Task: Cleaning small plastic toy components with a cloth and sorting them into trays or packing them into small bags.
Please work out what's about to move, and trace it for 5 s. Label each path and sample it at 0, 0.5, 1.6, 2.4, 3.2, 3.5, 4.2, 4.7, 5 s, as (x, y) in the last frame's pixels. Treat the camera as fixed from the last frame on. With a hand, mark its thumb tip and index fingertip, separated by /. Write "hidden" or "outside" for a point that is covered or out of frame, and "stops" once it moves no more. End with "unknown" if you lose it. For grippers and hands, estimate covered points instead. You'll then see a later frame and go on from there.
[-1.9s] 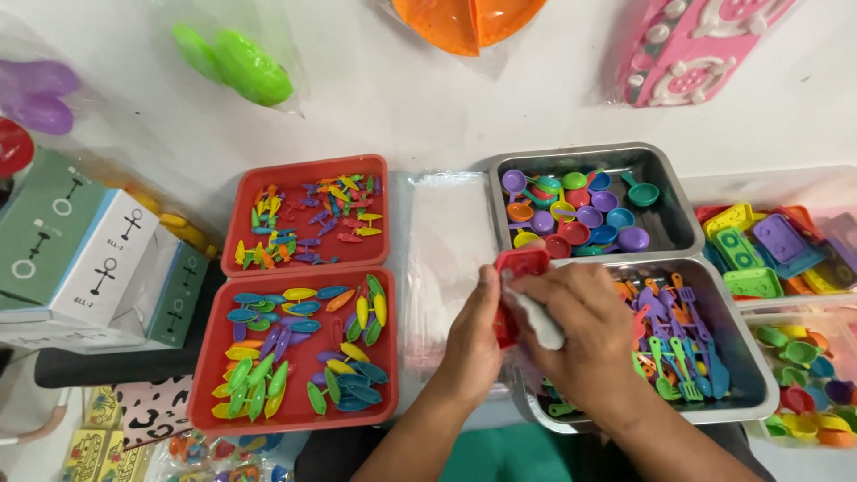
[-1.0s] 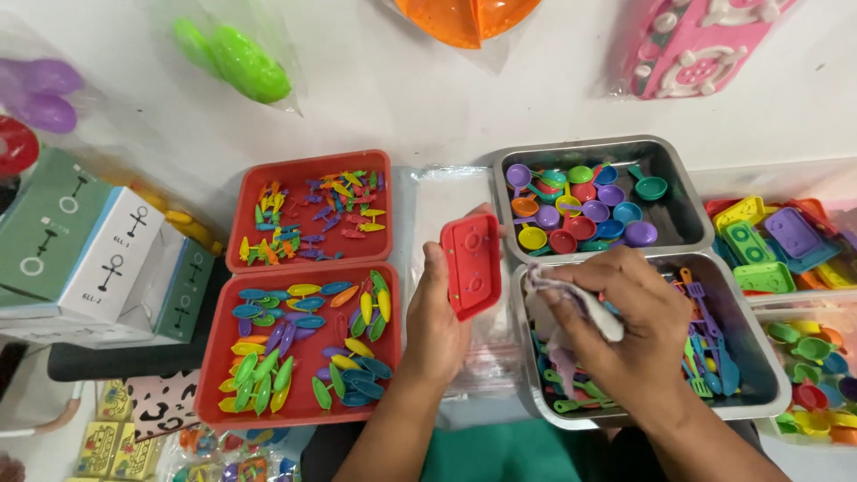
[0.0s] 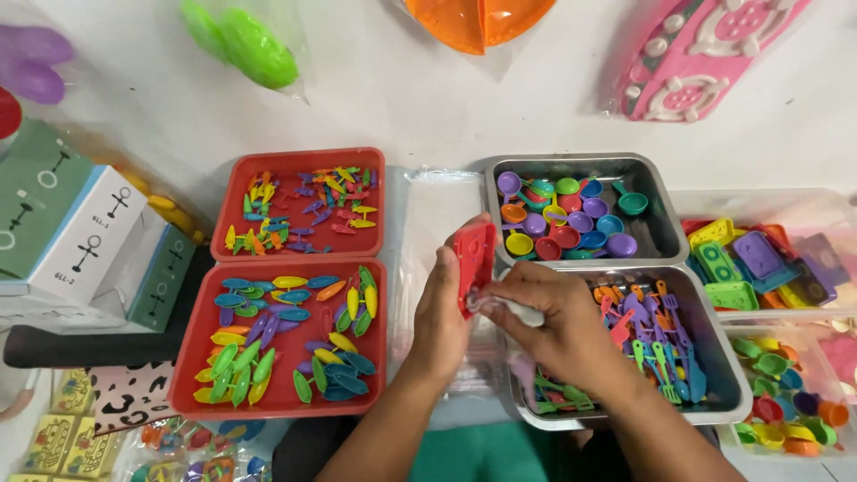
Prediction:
red toy stove with purple burners: (473, 264) (470, 261) (478, 272) hidden (488, 302) (483, 310) (425, 239) hidden hidden
gray and purple cleaning cloth: (506, 319) (516, 290) (502, 348) (468, 260) (494, 249) (494, 255) (457, 286) (485, 251) (466, 270)
left hand: (441, 255)/(484, 214) (441, 238)/(493, 213) (480, 255)/(471, 213) (426, 239)/(466, 212) (458, 252)/(497, 246) (458, 248)/(503, 246) (377, 230)/(424, 191) (450, 264)/(492, 230) (411, 245)/(470, 224)
right hand: (498, 304)/(489, 286) (498, 282)/(491, 271) (485, 320)/(500, 281) (482, 335)/(478, 302) (507, 323)/(487, 242) (507, 325)/(488, 251) (483, 366)/(448, 298) (490, 321)/(469, 243) (481, 345)/(455, 270)

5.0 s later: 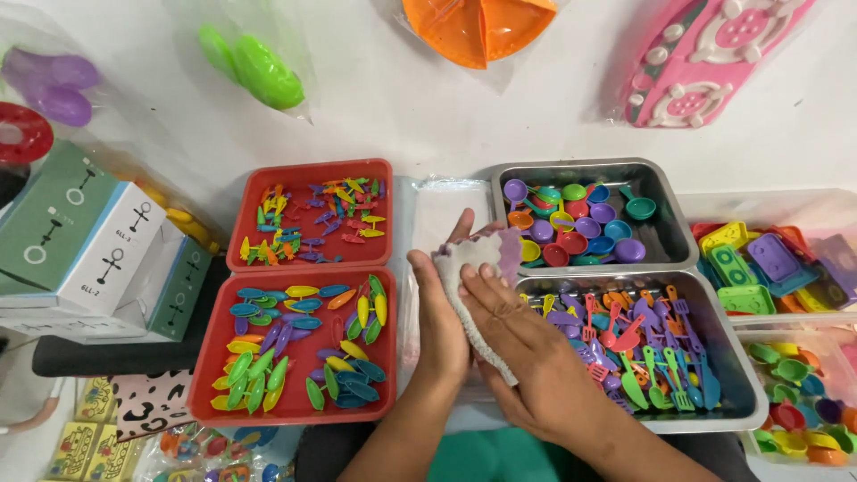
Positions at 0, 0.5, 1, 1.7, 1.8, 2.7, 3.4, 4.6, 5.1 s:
red toy stove with purple burners: hidden hidden (443, 267) (412, 261) (434, 276) (436, 263) (467, 258) stops
gray and purple cleaning cloth: (475, 284) (490, 286) (469, 302) (450, 307) (477, 290) (552, 322) (673, 347) (498, 286) (483, 275)
left hand: (422, 258)/(480, 238) (449, 263)/(497, 234) (396, 259)/(455, 217) (356, 255)/(407, 214) (381, 252)/(436, 213) (446, 236)/(449, 218) (660, 344)/(642, 278) (480, 253)/(485, 251) unknown
right hand: (489, 358)/(465, 283) (500, 345)/(481, 282) (480, 367)/(459, 303) (478, 381)/(449, 321) (492, 360)/(466, 295) (576, 355)/(538, 308) (644, 322)/(645, 312) (693, 306)/(694, 268) outside

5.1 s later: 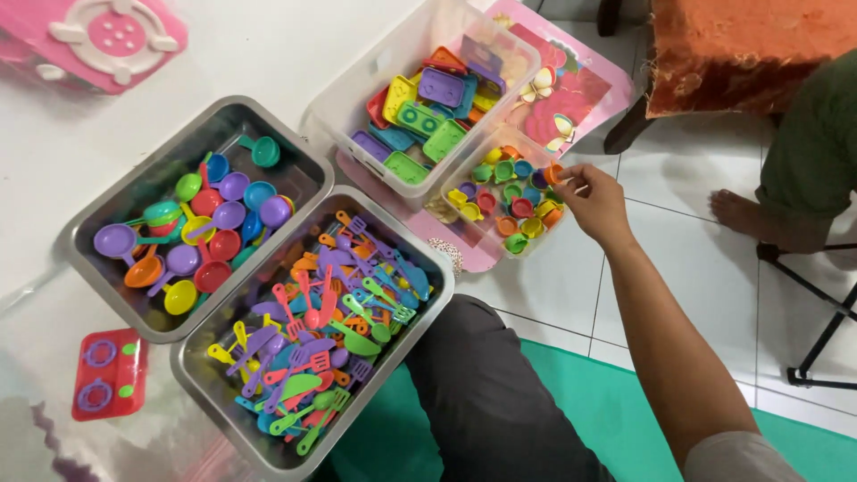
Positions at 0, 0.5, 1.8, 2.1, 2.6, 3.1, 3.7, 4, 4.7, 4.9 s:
gray and purple cleaning cloth: (74, 438) (46, 442) outside outside outside outside (65, 452) (42, 448) outside (25, 480)
small red toy pot: hidden hidden outside outside (68, 480) (106, 417) outside outside (72, 468) (88, 427)
right hand: (553, 191)/(557, 177) (516, 209)/(527, 196) outside/(9, 466) (139, 403)/(122, 417) outside/(29, 468) (130, 434)/(93, 410) outside outside outside/(28, 447) (117, 456)/(63, 412)

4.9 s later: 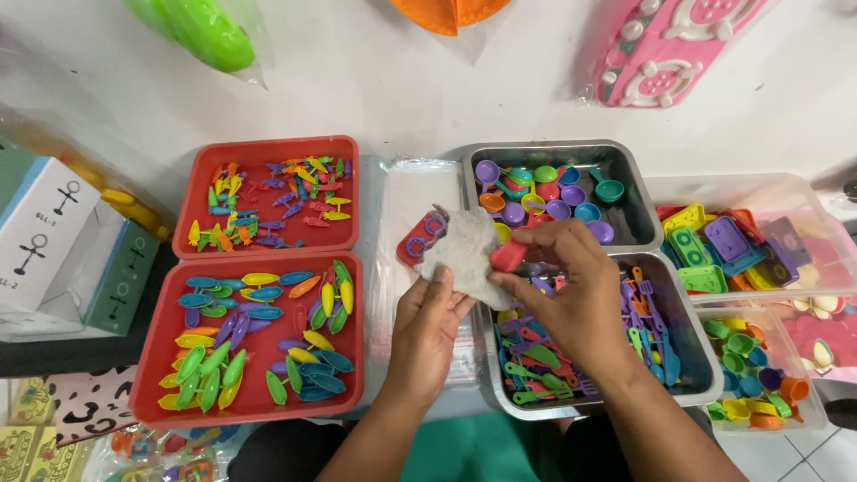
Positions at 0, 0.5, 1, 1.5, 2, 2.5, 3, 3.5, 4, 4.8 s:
red toy stove with purple burners: (422, 238) (422, 238) (422, 238) (422, 238) (422, 238) (422, 238) (422, 238) (422, 238) (422, 238) (402, 207)
gray and purple cleaning cloth: (469, 254) (478, 259) (472, 287) (476, 313) (475, 263) (465, 271) (477, 254) (374, 245) (292, 237) (303, 240)
small red toy pot: (508, 256) (508, 260) (495, 273) (475, 312) (496, 270) (491, 282) (503, 265) (499, 234) (415, 229) (410, 200)
left hand: (441, 276)/(465, 291) (469, 292)/(471, 328) (481, 304)/(488, 288) (453, 289)/(486, 280) (483, 295)/(491, 268) (495, 309)/(477, 257) (485, 296)/(478, 257) (356, 257)/(382, 240) (287, 236)/(296, 218) (320, 239)/(303, 221)
right hand: (495, 284)/(512, 238) (510, 277)/(505, 260) (496, 308)/(497, 253) (475, 338)/(468, 290) (498, 298)/(502, 259) (501, 296)/(486, 274) (500, 281)/(491, 253) (491, 257)/(497, 213) (425, 249)/(399, 224) (417, 224)/(400, 182)

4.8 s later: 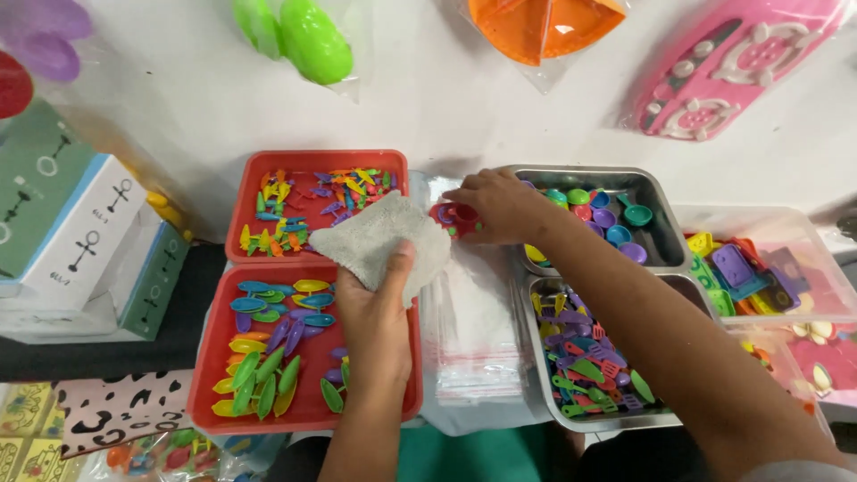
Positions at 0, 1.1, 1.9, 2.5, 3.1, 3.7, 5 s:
gray and purple cleaning cloth: (384, 244) (462, 243) (517, 264) (530, 294) (577, 332) (513, 296) (505, 293)
purple toy frying pan: hidden hidden (535, 273) (508, 282) (506, 289) (504, 295) (619, 248)
left hand: (408, 244)/(380, 227) (475, 243)/(468, 262) (526, 288)/(509, 324) (545, 308)/(540, 292) (565, 347)/(571, 334) (523, 305)/(529, 303) (513, 312)/(510, 302)
right hand: (466, 237)/(451, 196) (577, 228)/(573, 214) (588, 294)/(589, 278) (572, 309)/(567, 301) (608, 338)/(598, 320) (585, 334)/(577, 309) (637, 246)/(632, 234)

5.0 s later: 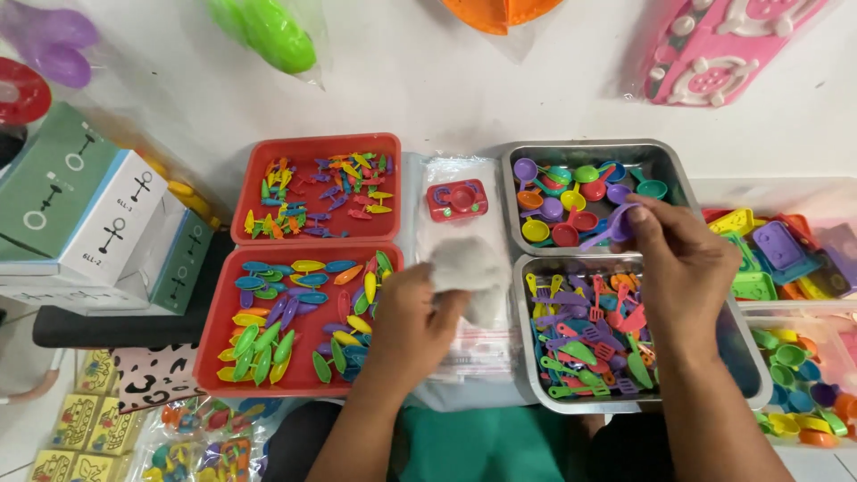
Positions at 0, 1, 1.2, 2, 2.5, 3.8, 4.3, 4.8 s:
gray and purple cleaning cloth: (467, 274) (416, 237) (425, 234) (444, 232) (511, 246) (527, 278) (529, 267) (543, 307)
purple toy frying pan: (620, 224) (474, 222) stops
coral toy utensil set: hidden hidden hidden hidden (615, 299) (566, 306) (580, 315) (586, 326)
left hand: (475, 294)/(473, 284) (431, 232)/(420, 236) (443, 238)/(439, 240) (454, 232)/(452, 233) (511, 258)/(510, 294) (549, 310)/(543, 295) (531, 283)/(530, 286) (542, 316)/(548, 291)
right hand: (618, 222)/(613, 210) (613, 241)/(610, 222) (600, 278)/(594, 262) (626, 307)/(646, 284) (636, 289)/(638, 272) (573, 296)/(566, 276) (586, 289)/(583, 276) (574, 286)/(575, 278)

